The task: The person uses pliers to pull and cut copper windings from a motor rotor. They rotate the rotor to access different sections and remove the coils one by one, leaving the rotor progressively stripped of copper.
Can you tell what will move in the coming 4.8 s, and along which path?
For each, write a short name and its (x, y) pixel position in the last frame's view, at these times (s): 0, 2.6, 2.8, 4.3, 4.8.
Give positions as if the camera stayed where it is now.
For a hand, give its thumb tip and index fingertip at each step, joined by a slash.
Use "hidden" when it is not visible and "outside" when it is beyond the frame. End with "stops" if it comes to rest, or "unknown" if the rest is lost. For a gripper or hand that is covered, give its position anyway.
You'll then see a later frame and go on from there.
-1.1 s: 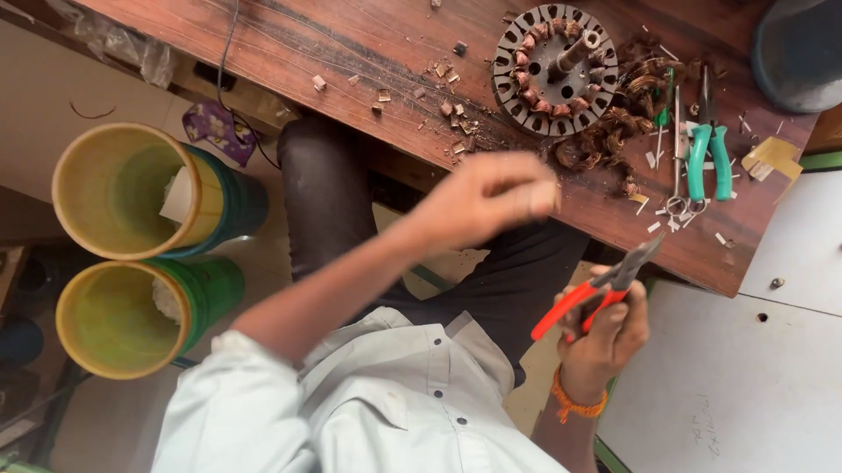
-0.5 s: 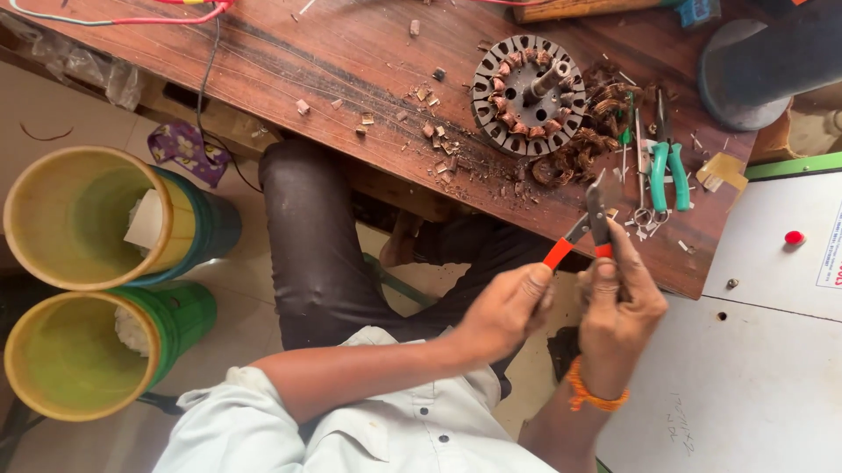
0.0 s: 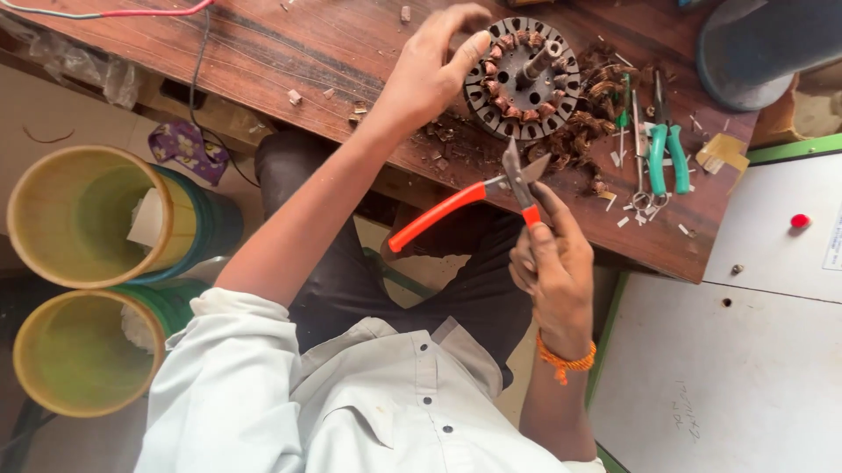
red-handled cutting pliers: (507, 194) (521, 173) (519, 171) (495, 174) (467, 162)
motor rotor with copper windings: (522, 79) (526, 108) (522, 99) (528, 90) (537, 97)
left hand: (495, 30)/(494, 1) (568, 60)/(539, 47) (524, 77)/(489, 61) (500, 140)/(489, 74) (585, 90)/(592, 41)
right hand: (539, 225)/(535, 188) (566, 196)/(553, 175) (578, 202)/(550, 170) (491, 198)/(456, 202) (442, 185)/(421, 181)

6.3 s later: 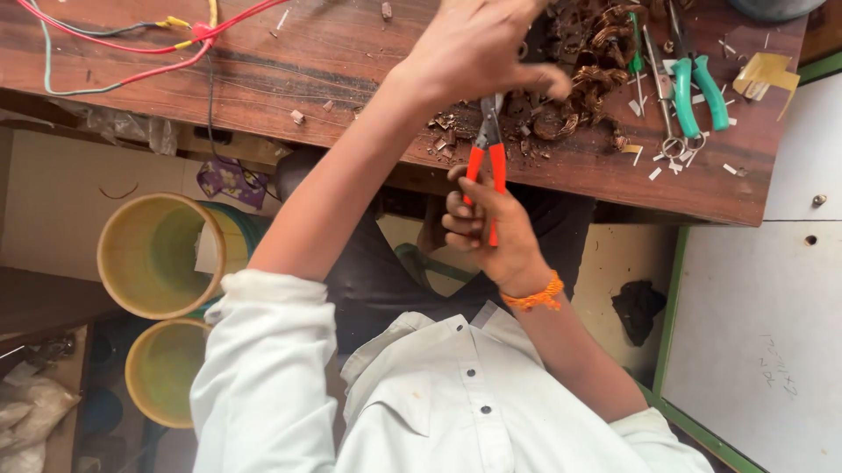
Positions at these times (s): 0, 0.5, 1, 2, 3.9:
red-handled cutting pliers: (488, 151) (577, 235) (606, 223) (497, 171) (530, 144)
right hand: (467, 184)/(458, 182) (559, 258)/(543, 254) (634, 250)/(634, 215) (534, 201)/(524, 169) (597, 163)/(557, 127)

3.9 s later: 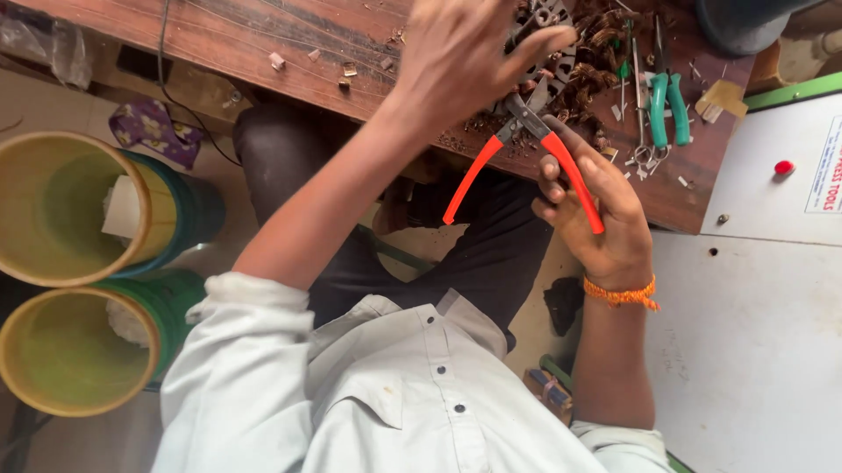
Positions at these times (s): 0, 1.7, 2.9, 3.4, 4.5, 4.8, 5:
red-handled cutting pliers: (524, 134) (475, 173) (496, 143) (514, 244) (505, 131) (519, 114) (523, 107)
motor rotor with copper windings: (526, 46) (543, 57) hidden (525, 28) hidden hidden hidden
left hand: (566, 46)/outside (571, 91)/outside unknown
right hand: (587, 160)/(549, 121) (446, 180)/(422, 174) (492, 165)/(487, 162) (515, 262)/(511, 239) (540, 159)/(533, 130) (555, 132)/(552, 100) (570, 133)/(565, 101)

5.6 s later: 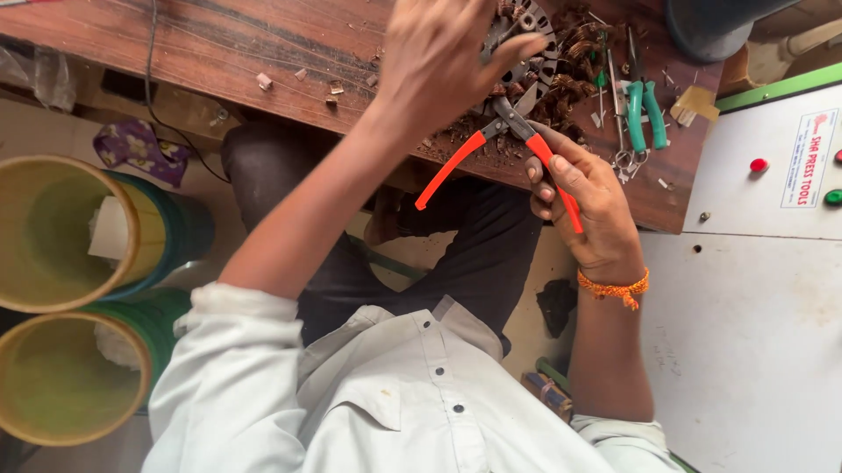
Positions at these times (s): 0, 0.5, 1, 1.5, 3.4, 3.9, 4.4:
red-handled cutting pliers: (510, 131) (510, 133) (507, 137) (515, 139) (482, 158) (724, 134) (671, 87)
motor rotor with copper windings: (503, 55) (501, 56) (503, 59) (501, 56) (505, 85) (498, 63) (505, 60)
left hand: (542, 42)/outside (480, 244)/(459, 242) (511, 257)/(490, 262) (510, 257)/(482, 263) (533, 65)/(539, 53) (533, 17)/(520, 17) (514, 45)/(543, 11)
right hand: (556, 159)/(531, 128) (551, 170)/(541, 124) (549, 162)/(551, 126) (561, 169)/(491, 193) (455, 205)/(457, 218) (681, 167)/(715, 157) (697, 103)/(707, 95)

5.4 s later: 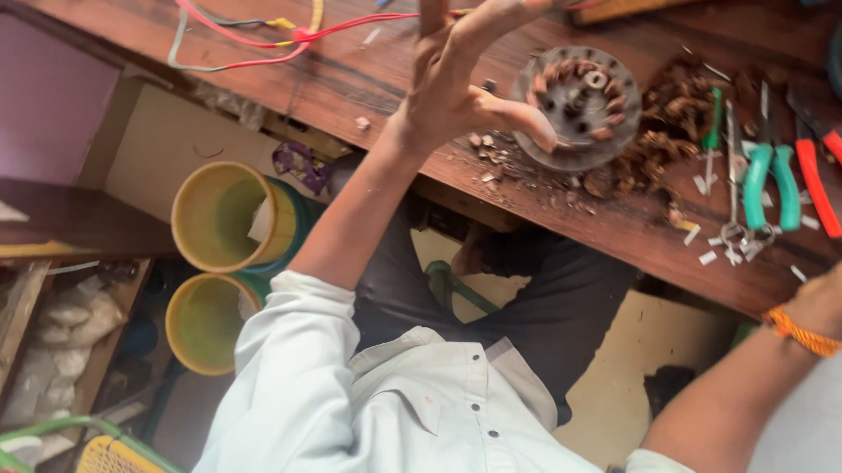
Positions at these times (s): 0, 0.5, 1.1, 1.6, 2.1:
motor rotor with copper windings: (576, 108) (576, 108) (576, 108) (582, 106) (650, 150)
left hand: (534, 146)/(525, 6) (585, 121)/(613, 16) (609, 97)/(640, 46) (642, 68)/(625, 59) (690, 84)/(694, 63)

